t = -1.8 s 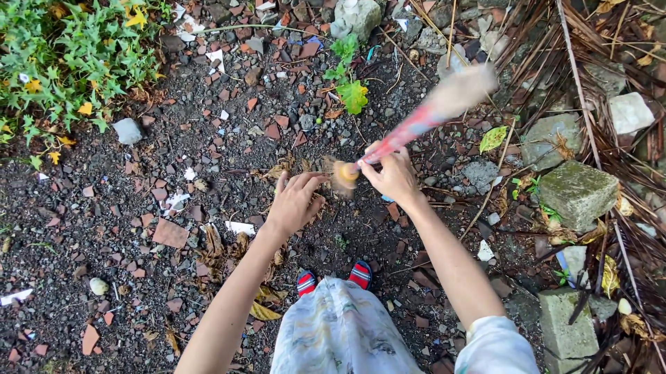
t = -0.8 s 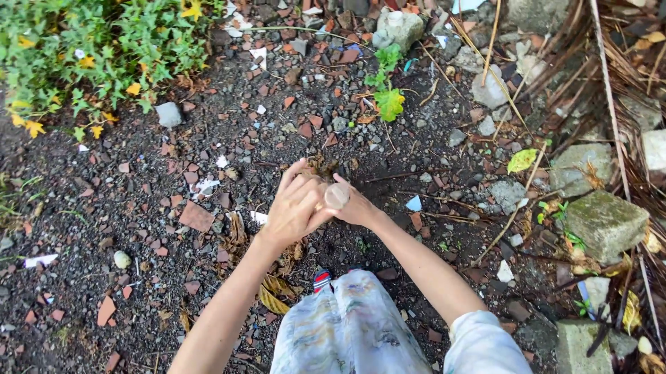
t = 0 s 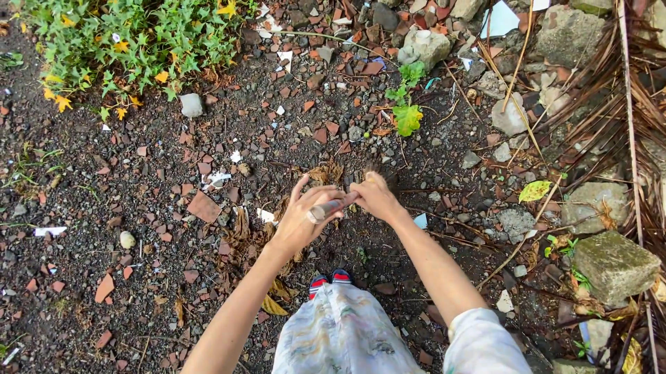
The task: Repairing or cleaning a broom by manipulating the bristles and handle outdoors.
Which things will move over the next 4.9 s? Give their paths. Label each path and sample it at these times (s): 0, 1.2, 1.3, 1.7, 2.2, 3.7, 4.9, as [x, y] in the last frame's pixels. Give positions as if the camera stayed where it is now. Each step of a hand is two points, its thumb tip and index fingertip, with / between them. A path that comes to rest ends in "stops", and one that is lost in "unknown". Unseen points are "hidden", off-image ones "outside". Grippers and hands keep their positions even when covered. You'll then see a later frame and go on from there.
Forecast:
stick broom with red patterned handle: [346, 199] [387, 206] [394, 210] [404, 208] [390, 180] [410, 129] [451, 116]
left hand: [341, 216]/[341, 197] [381, 225]/[380, 209] [389, 228]/[386, 213] [404, 225]/[406, 210] [379, 202]/[389, 187] [364, 168]/[364, 150] [364, 169]/[367, 154]
right hand: [354, 200]/[357, 196] [395, 205]/[394, 195] [402, 210]/[401, 198] [408, 205]/[405, 196] [393, 175]/[390, 167] [404, 128]/[402, 121] [426, 130]/[430, 125]

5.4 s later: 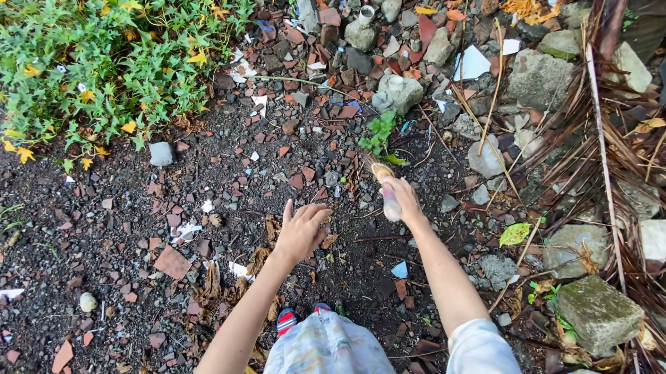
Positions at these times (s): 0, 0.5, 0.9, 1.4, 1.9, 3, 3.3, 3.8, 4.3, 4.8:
stick broom with red patterned handle: [387, 190] [407, 160] [397, 180] [415, 165] [406, 181] [385, 187] [395, 173] [401, 170] [396, 170] [386, 166]
left hand: [326, 227]/[328, 210] [325, 226]/[326, 207] [327, 227]/[329, 210] [331, 226]/[336, 207] [329, 227]/[333, 211] [331, 229]/[333, 212] [328, 226]/[331, 209] [326, 223]/[331, 204] [332, 219]/[333, 199] [337, 218]/[338, 193]
right hand: [382, 183]/[381, 183] [384, 173]/[386, 169] [389, 180]/[392, 174] [393, 177]/[396, 173] [400, 177]/[395, 171] [384, 183]/[378, 175] [381, 183]/[385, 182] [377, 177]/[383, 172] [387, 180]/[389, 176] [374, 183]/[378, 179]

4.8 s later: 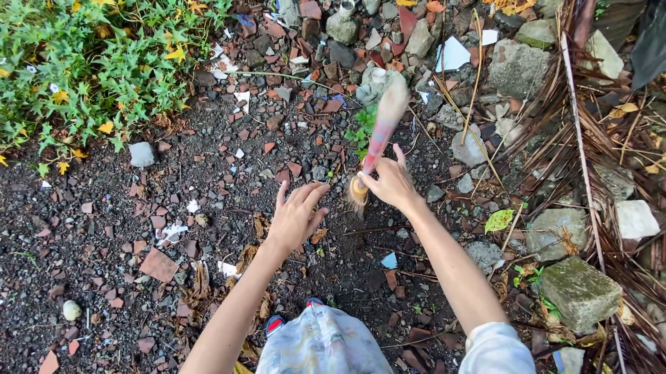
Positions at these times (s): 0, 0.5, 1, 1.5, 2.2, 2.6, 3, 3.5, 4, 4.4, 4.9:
stick broom with red patterned handle: [373, 156] [349, 208] [327, 213] [338, 204] [326, 199] [347, 196] [331, 202] [318, 204] [307, 215] [296, 199] [322, 198]
left hand: [325, 210]/[326, 184] [333, 230]/[343, 210] [325, 233]/[326, 214] [330, 233]/[326, 215] [322, 212]/[319, 198] [341, 221]/[337, 203] [330, 230]/[326, 216] [314, 240]/[308, 224] [317, 231]/[303, 212] [295, 219]/[278, 206] [318, 214]/[312, 191]
right hand: [361, 174]/[366, 170] [353, 201]/[350, 196] [332, 209]/[332, 204] [348, 196]/[342, 189] [337, 199]/[337, 198] [358, 190]/[352, 183] [335, 195]/[328, 189] [325, 194]/[319, 185] [310, 215]/[308, 200] [312, 192]/[309, 190] [337, 194]/[334, 190]

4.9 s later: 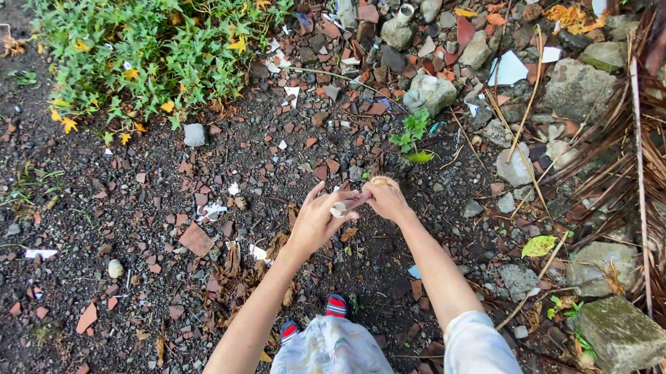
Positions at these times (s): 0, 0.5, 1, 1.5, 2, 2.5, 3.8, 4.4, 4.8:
stick broom with red patterned handle: [357, 202] [351, 186] [360, 196] [331, 202] [368, 216] [358, 221] [378, 216] [397, 194] [422, 200]
left hand: [357, 217]/[353, 194] [342, 179]/[340, 169] [350, 211]/[355, 193] [334, 213]/[335, 204] [358, 233]/[359, 218] [366, 238]/[357, 220] [387, 219]/[381, 205] [423, 220]/[418, 195] [422, 201]/[423, 186]
right hand: [369, 199]/[367, 195] [362, 201]/[367, 201] [366, 193]/[364, 188] [334, 211]/[339, 207] [381, 221]/[383, 212] [357, 226]/[359, 224] [366, 225]/[372, 225] [378, 203]/[380, 202] [426, 218]/[429, 211]

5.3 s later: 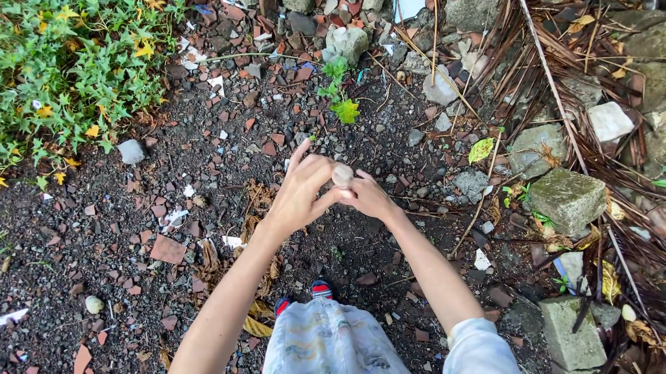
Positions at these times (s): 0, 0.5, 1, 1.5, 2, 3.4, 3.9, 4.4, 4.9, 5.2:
stick broom with red patterned handle: [344, 185] [352, 176] [397, 177] [420, 154] [439, 176] [374, 164] [361, 153] [320, 172] [267, 175] [246, 185]
left hand: [349, 193]/[341, 172] [345, 188]/[340, 162] [347, 202]/[350, 177] [349, 194]/[352, 171] [346, 201]/[349, 182] [311, 204]/[312, 180] [291, 202]/[286, 183] [256, 219]/[251, 201] [215, 239]/[205, 219] [204, 246]/[199, 222]
right hand: [338, 196]/[340, 192] [364, 180]/[365, 181] [391, 186]/[389, 183] [397, 163]/[398, 157] [440, 182]/[438, 171] [357, 174]/[358, 168] [346, 164]/[348, 155] [312, 180]/[314, 175] [250, 187]/[253, 182] [237, 207]/[242, 201]

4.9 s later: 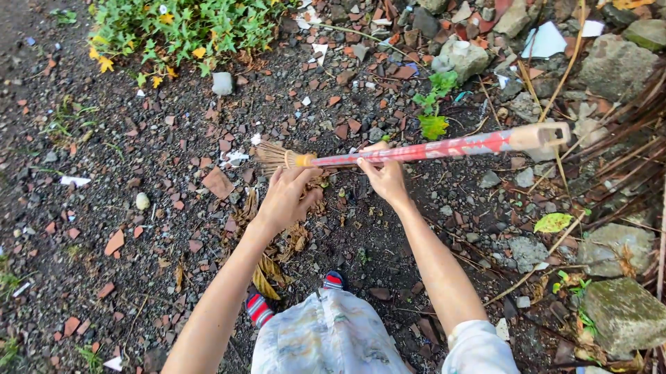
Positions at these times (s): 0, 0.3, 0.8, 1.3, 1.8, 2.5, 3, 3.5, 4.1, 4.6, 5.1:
stick broom with red patterned handle: [380, 156] [360, 156] [374, 161] [374, 179] [350, 156] [366, 192] [395, 170] [384, 189] [385, 189] [319, 204] [272, 205]
left hand: [318, 192]/[317, 171] [305, 194]/[311, 172] [296, 194]/[302, 171] [277, 196]/[284, 175] [263, 196]/[273, 170] [266, 205]/[278, 186] [288, 199]/[299, 179] [301, 199]/[312, 180] [319, 199]/[330, 172] [292, 213]/[307, 197] [248, 209]/[258, 197]
right hand: [359, 160]/[364, 156] [343, 173]/[348, 169] [373, 175]/[379, 166] [355, 178]/[359, 181] [322, 160]/[327, 158] [353, 189]/[357, 187] [370, 173]/[377, 168] [371, 190]/[371, 188] [368, 183]/[373, 195] [323, 208]/[333, 200] [288, 208]/[288, 206]

